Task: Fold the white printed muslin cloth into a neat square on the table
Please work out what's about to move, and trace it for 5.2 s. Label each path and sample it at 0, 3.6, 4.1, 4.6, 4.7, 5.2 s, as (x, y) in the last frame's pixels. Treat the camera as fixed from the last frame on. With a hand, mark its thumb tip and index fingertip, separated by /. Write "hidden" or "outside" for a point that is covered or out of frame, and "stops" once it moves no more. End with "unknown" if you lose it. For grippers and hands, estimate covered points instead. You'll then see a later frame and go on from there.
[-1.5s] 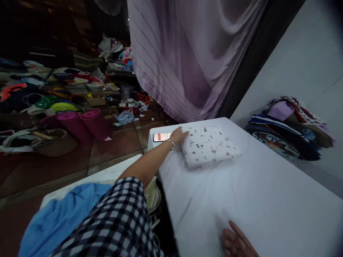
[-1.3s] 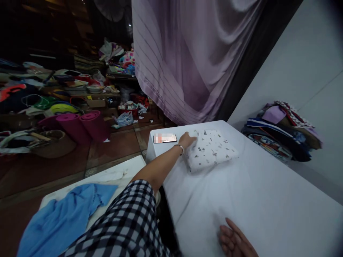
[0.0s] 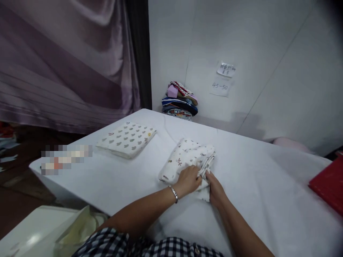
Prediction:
white printed muslin cloth: (189, 161) hidden (234, 157) (211, 164) stops

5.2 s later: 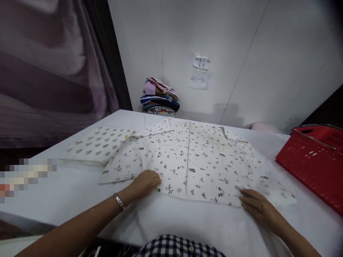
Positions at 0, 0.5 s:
right hand: (246, 203)/(239, 199) (237, 205)/(231, 198)

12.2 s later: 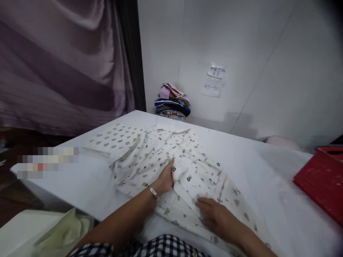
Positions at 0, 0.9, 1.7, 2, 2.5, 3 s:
white printed muslin cloth: (182, 171) (174, 168) (171, 165) stops
left hand: (177, 159)/(184, 162) (166, 164)/(167, 162) (163, 164)/(165, 170) (162, 165)/(164, 172) (165, 165)/(171, 171) (167, 168)/(173, 171)
right hand: (206, 222)/(193, 206) (174, 170)/(174, 166) (166, 168)/(162, 166) (166, 171)/(161, 169) (167, 171)/(162, 173) (168, 176)/(163, 166)

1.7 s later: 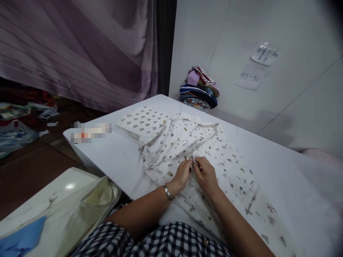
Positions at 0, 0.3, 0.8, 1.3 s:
left hand: (193, 157)/(193, 164) (192, 158)/(192, 166) (196, 160)/(200, 167) (201, 165)/(203, 168)
right hand: (196, 163)/(192, 160) (195, 165)/(190, 162) (197, 167)/(191, 166) (197, 172)/(193, 160)

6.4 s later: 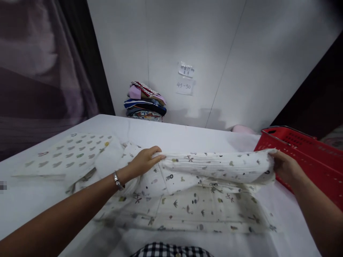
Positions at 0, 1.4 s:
left hand: (164, 156)/(161, 156) (166, 167)/(160, 175)

